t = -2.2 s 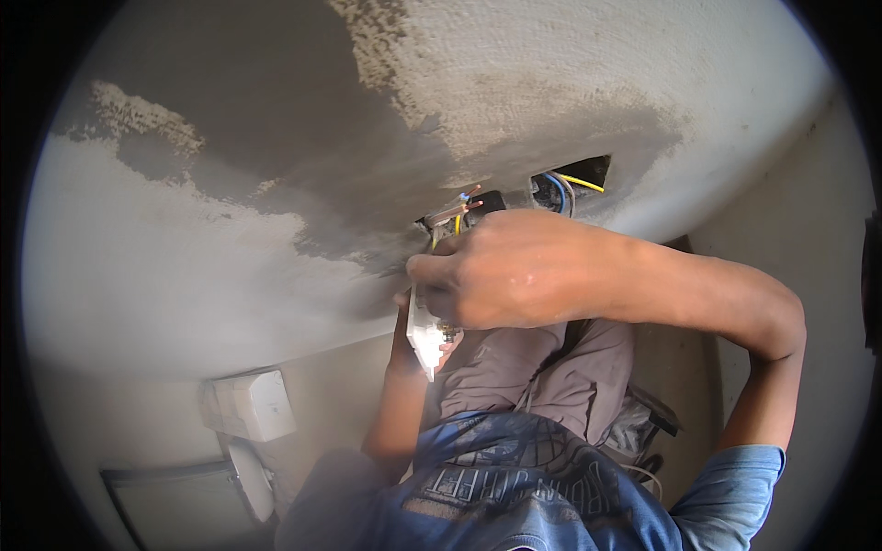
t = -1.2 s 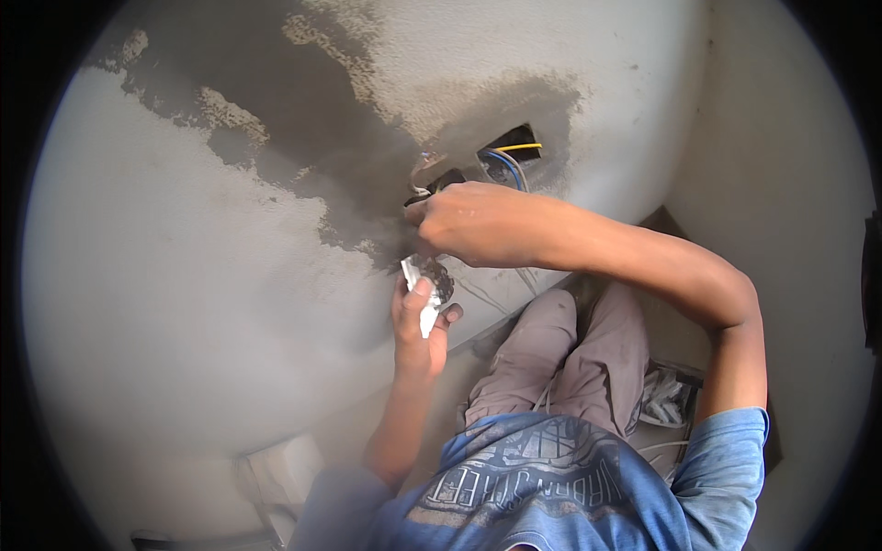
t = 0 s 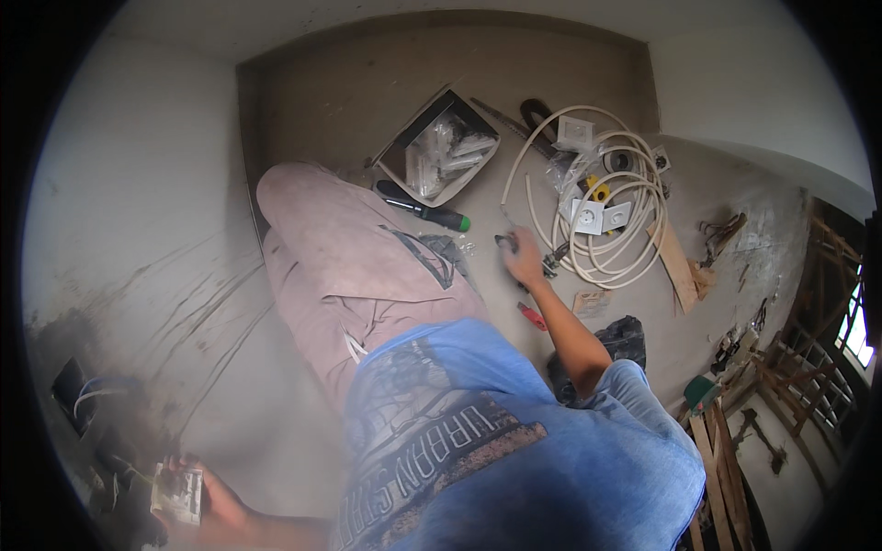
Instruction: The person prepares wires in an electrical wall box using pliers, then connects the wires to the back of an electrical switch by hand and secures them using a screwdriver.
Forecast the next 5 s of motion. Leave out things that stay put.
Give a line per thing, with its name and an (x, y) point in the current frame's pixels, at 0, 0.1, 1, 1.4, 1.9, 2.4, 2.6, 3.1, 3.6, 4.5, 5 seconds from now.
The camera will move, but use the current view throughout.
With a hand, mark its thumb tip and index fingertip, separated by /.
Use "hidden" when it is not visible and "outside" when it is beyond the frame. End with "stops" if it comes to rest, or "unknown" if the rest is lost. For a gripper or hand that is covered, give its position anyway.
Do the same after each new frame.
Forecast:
white electrical switch plate: (178, 492) (177, 496) (199, 487) (210, 506) (213, 504) (213, 507) (213, 506) (220, 506) (210, 504) (194, 502) (195, 505)
black and green screwdriver: (430, 214) (430, 214) (447, 193) (185, 318) (149, 388) (135, 398) (121, 416) (129, 423) (122, 401) (119, 407) (115, 402)
left hand: (159, 504)/(155, 467) (157, 507)/(152, 468) (177, 514)/(172, 452) (194, 535)/(183, 463) (201, 537)/(191, 462) (202, 541)/(190, 461) (201, 539)/(190, 462) (206, 537)/(199, 468) (196, 531)/(188, 461) (170, 494)/(178, 488) (173, 502)/(175, 492)
right hand: (509, 242)/(512, 231) (476, 240)/(481, 222) (506, 153)/(485, 165) (204, 296)/(163, 243) (153, 351)/(113, 331) (135, 358)/(106, 348) (120, 382)/(98, 379) (134, 389)/(112, 400) (127, 365)/(90, 373) (120, 366)/(97, 384) (128, 366)/(100, 379)

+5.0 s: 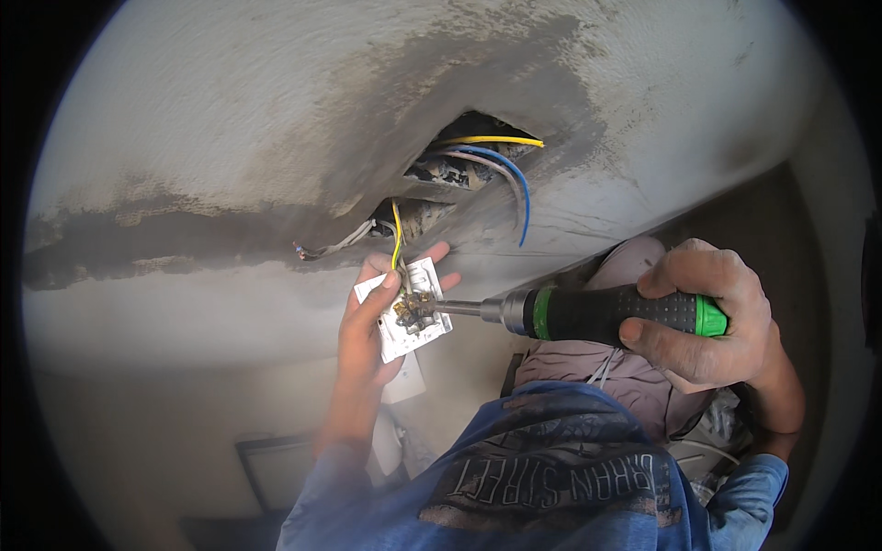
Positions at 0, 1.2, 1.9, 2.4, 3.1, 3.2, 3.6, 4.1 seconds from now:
white electrical switch plate: (408, 310) (407, 307) (408, 307) (408, 307) (417, 304) (415, 304) (415, 304) (431, 308)
black and green screwdriver: (576, 314) (571, 311) (573, 311) (639, 317) (683, 347) (672, 327) (662, 320) hidden
yellow-green wire: (398, 240) (398, 238) (399, 239) (402, 237) (403, 235) (400, 237) (394, 238) (386, 212)
left hand: (390, 273)/(402, 269) (384, 269)/(392, 275) (384, 264)/(393, 269) (389, 268)/(397, 272) (384, 268)/(407, 248) (384, 266)/(405, 244) (387, 268)/(399, 274) (387, 266)/(410, 233)
right hand: (624, 339)/(623, 338) (628, 339)/(624, 343) (626, 344)/(629, 344) (678, 339)/(694, 296) (697, 312)/(705, 312) (669, 293)/(679, 281) (648, 291)/(658, 269) (421, 276)/(420, 262)

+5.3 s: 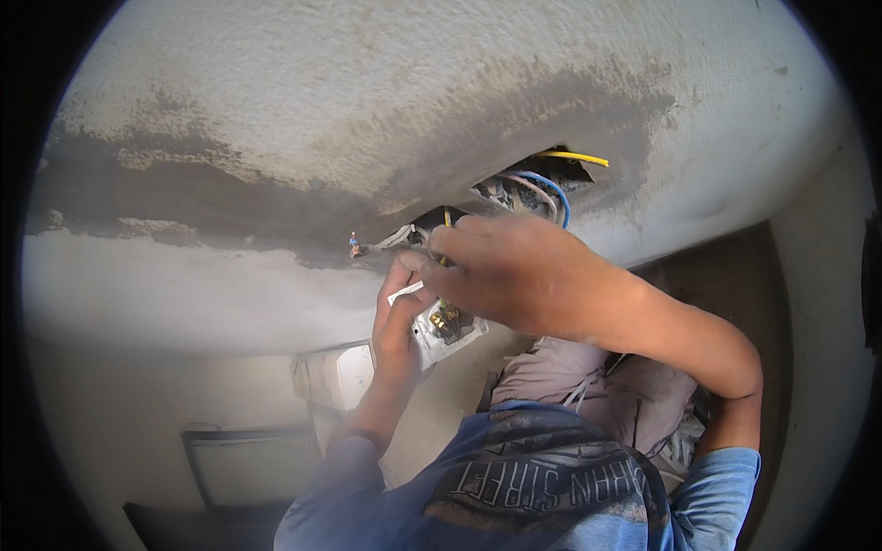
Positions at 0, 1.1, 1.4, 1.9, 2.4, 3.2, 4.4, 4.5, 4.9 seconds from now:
white electrical switch plate: (444, 325) (440, 326) (437, 319) (446, 319) (445, 321) (452, 318) stops
black and green screwdriver: hidden hidden hidden (628, 354) (624, 348) (656, 362) (608, 362) (615, 366) (615, 346)
yellow-green wire: (448, 223) (444, 259) (441, 251) (432, 249) (445, 253) (458, 248) (463, 251) (468, 247) (469, 243)
cement-coated yellow wire: hidden hidden (426, 249) (429, 250) (432, 251) (441, 245) (443, 249) (448, 245) (447, 241)
left hand: (420, 292)/(433, 267) (425, 285)/(434, 266) (428, 285)/(433, 273) (422, 286)/(421, 284) (430, 288)/(427, 286) (442, 284)/(439, 280) (448, 283)/(444, 282) (454, 280)/(449, 277) (455, 279)/(449, 275)
right hand: (457, 295)/(453, 279) (473, 293)/(433, 271) (569, 303)/(556, 295) (652, 356)/(644, 339) (635, 343)/(630, 336) (693, 394)/(716, 388) (642, 415)/(639, 416) (646, 436)/(647, 412) (680, 389)/(635, 355)

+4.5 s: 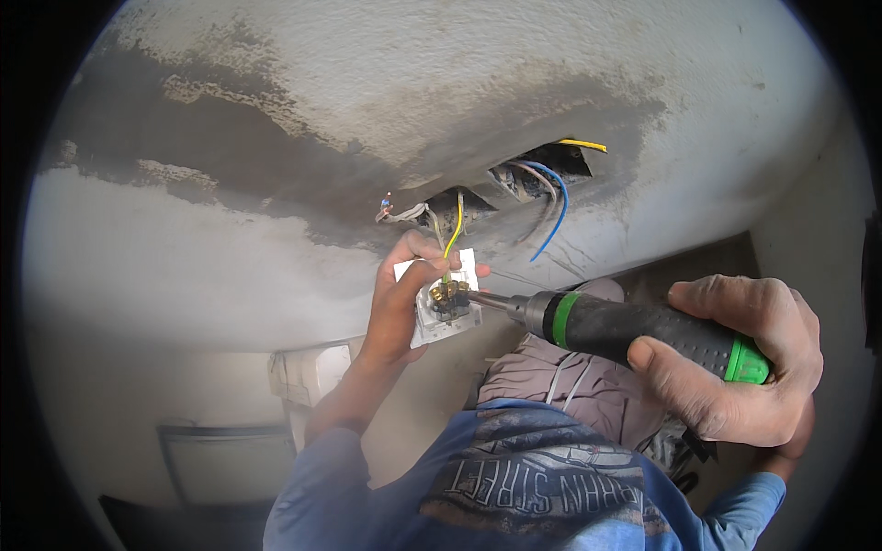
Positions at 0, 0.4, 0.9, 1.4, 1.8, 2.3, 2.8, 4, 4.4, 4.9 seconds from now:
black and green screwdriver: (604, 326) (602, 311) (589, 306) (608, 304) (607, 311) (610, 313) (600, 327) (575, 319) (575, 313) (675, 373)
left hand: (442, 263)/(437, 261) (443, 262)/(437, 258) (438, 267)/(432, 263) (443, 267)/(438, 262) (440, 266)/(460, 250) (444, 265)/(471, 239) (439, 252)/(472, 238) (451, 244)/(475, 238) (442, 244)/(466, 240) (438, 256)/(465, 264)
right hand: (637, 400)/(639, 364) (666, 355)/(622, 314) (650, 359)/(611, 313) (666, 361)/(635, 306) (666, 350)/(621, 323) (671, 359)/(622, 335) (676, 347)/(602, 352) (638, 369)/(601, 300) (627, 362)/(604, 282) (691, 402)/(697, 354)

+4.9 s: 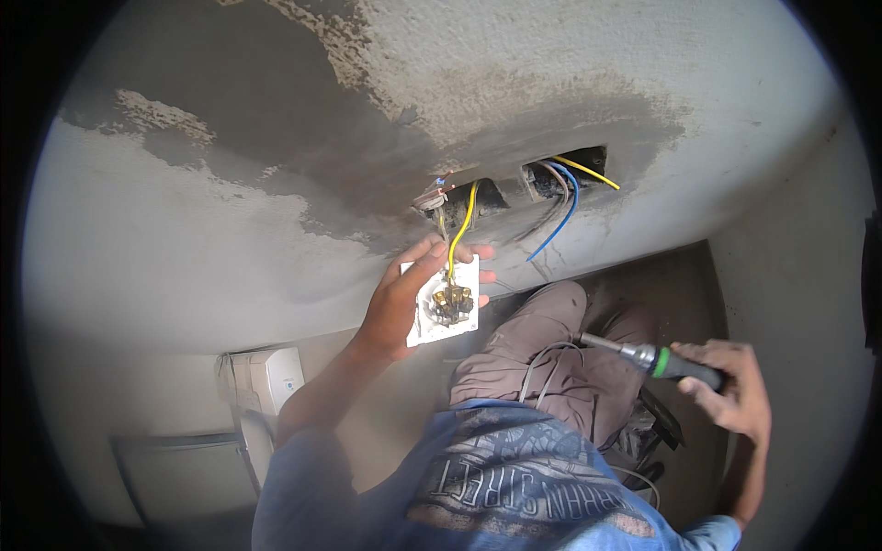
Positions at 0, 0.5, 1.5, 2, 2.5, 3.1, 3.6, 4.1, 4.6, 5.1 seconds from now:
white electrical switch plate: (444, 300) (450, 303) (413, 400) (435, 352) (437, 351) (440, 369) (446, 379) (441, 374) (444, 372) (459, 372)
black and green screwdriver: (666, 364) (589, 384) (568, 450) (506, 450) (503, 446) (513, 452) (513, 455) (525, 444) (536, 442) (539, 450)
left hand: (440, 250)/(465, 259) (435, 311)/(422, 248) (412, 443)/(400, 383) (413, 342)/(436, 296) (424, 351)/(448, 301) (408, 381)/(465, 336) (426, 392)/(469, 351) (426, 395)/(458, 345) (433, 389)/(465, 340) (446, 385)/(479, 344)
right hand: (684, 388)/(683, 347) (600, 390)/(596, 386) (579, 467)/(572, 447) (511, 491)/(530, 454) (512, 479)/(523, 451) (526, 478)/(524, 455) (524, 479)/(541, 453) (545, 480)/(564, 457) (576, 470)/(581, 444) (569, 478)/(579, 463)

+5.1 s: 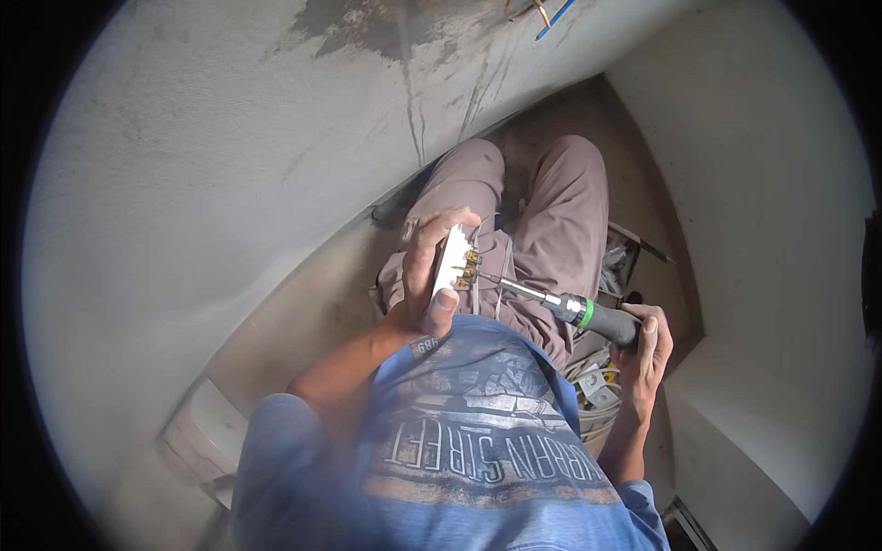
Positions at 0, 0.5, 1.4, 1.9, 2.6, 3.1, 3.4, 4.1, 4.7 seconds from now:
white electrical switch plate: (455, 262) (458, 259) (453, 263) (450, 265) (459, 264) (470, 264) (483, 177) (463, 199) (472, 161)
black and green screwdriver: (586, 314) (592, 308) (593, 311) (593, 318) (584, 333) (527, 317) (571, 353) stops
cement-coated yellow wire: (543, 12) (543, 12) (543, 12) (543, 12) (543, 12) (543, 12) (543, 12) (543, 12) (510, 6)
left hand: (451, 289)/(458, 213) (453, 284)/(464, 209) (456, 294)/(467, 206) (453, 299)/(463, 208) (465, 304)/(473, 205) (458, 320)/(473, 186) (423, 231)/(472, 83) (451, 332)/(444, 98) (412, 176)/(471, 74)
right hand: (642, 325)/(632, 306) (653, 333)/(647, 294) (666, 333)/(652, 287) (652, 325)/(641, 303) (611, 345)/(596, 326) (544, 317)/(547, 311) (650, 153)/(637, 145) (603, 17)/(627, 33) (544, 9)/(545, 36)

